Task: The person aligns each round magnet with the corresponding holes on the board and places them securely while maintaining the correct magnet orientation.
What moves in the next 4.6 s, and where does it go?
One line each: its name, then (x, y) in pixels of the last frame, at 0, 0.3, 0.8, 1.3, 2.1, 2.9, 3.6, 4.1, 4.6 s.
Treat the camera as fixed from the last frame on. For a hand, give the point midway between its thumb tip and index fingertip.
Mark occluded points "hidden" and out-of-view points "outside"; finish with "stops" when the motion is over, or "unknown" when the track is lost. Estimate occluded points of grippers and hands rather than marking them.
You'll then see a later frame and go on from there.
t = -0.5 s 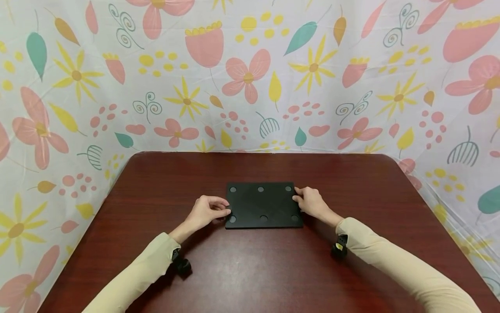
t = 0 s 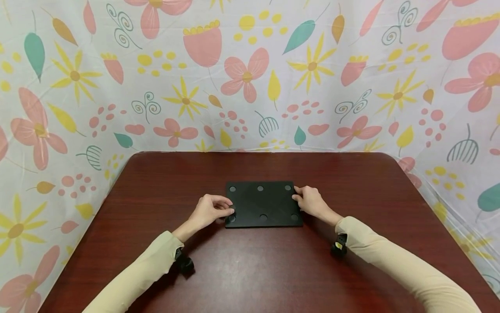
round gray magnet: (232, 207) (234, 208) (237, 208) (241, 209) (247, 211) (251, 212) (256, 214) (257, 215) (260, 216)
left hand: (241, 209) (243, 209) (247, 210) (250, 212) (256, 214) (261, 215) (266, 216) (268, 217) (270, 218)

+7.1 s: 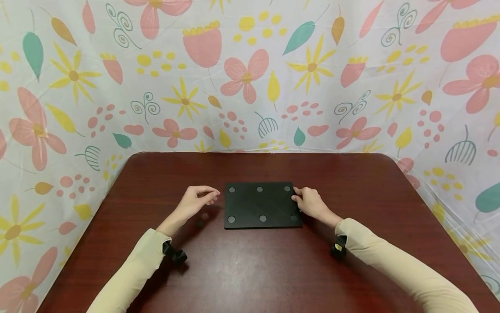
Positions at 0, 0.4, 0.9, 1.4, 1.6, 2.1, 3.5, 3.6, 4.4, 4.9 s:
round gray magnet: (201, 224) (201, 224) (201, 224) (201, 224) (201, 223) (202, 222) (211, 213) (212, 213) (216, 214) (223, 215)
left hand: (226, 193) (213, 197) (209, 219) (210, 222) (211, 222) (210, 225) (220, 215) (221, 215) (226, 216) (233, 217)

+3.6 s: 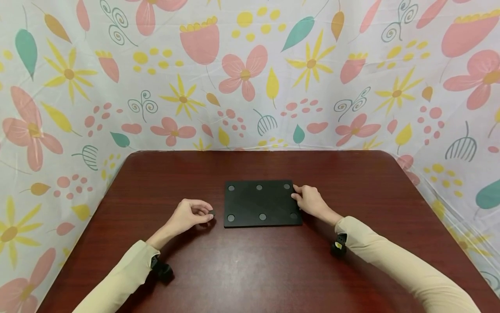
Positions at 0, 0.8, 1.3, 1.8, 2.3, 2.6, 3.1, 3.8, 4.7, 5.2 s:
round gray magnet: (211, 212) (215, 213) (223, 214) (231, 215) (236, 215) (239, 216) (246, 217) (251, 215) (262, 214) (265, 215)
left hand: (220, 214) (225, 215) (233, 216) (241, 217) (246, 218) (249, 218) (256, 218) (261, 217) (272, 217) (274, 217)

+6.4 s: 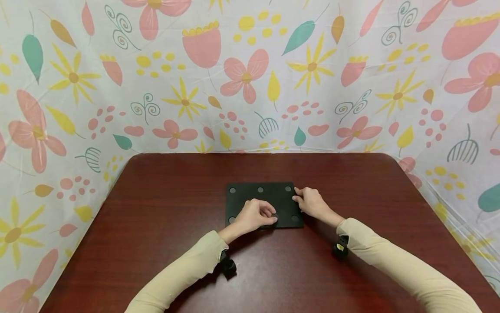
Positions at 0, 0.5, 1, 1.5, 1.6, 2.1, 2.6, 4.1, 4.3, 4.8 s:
round gray magnet: (275, 216) (278, 214) (279, 216) (282, 214) (283, 214) (287, 215) (290, 216) (293, 218) stops
left hand: (285, 217) (289, 215) (289, 217) (292, 215) (293, 215) (297, 216) (301, 217) stops

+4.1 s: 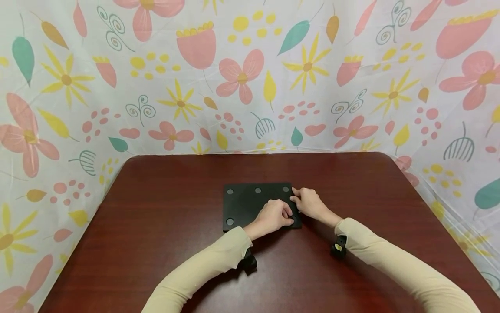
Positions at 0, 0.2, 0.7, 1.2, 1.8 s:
left hand: (301, 219) (301, 219) (302, 219) (302, 218) (292, 213)

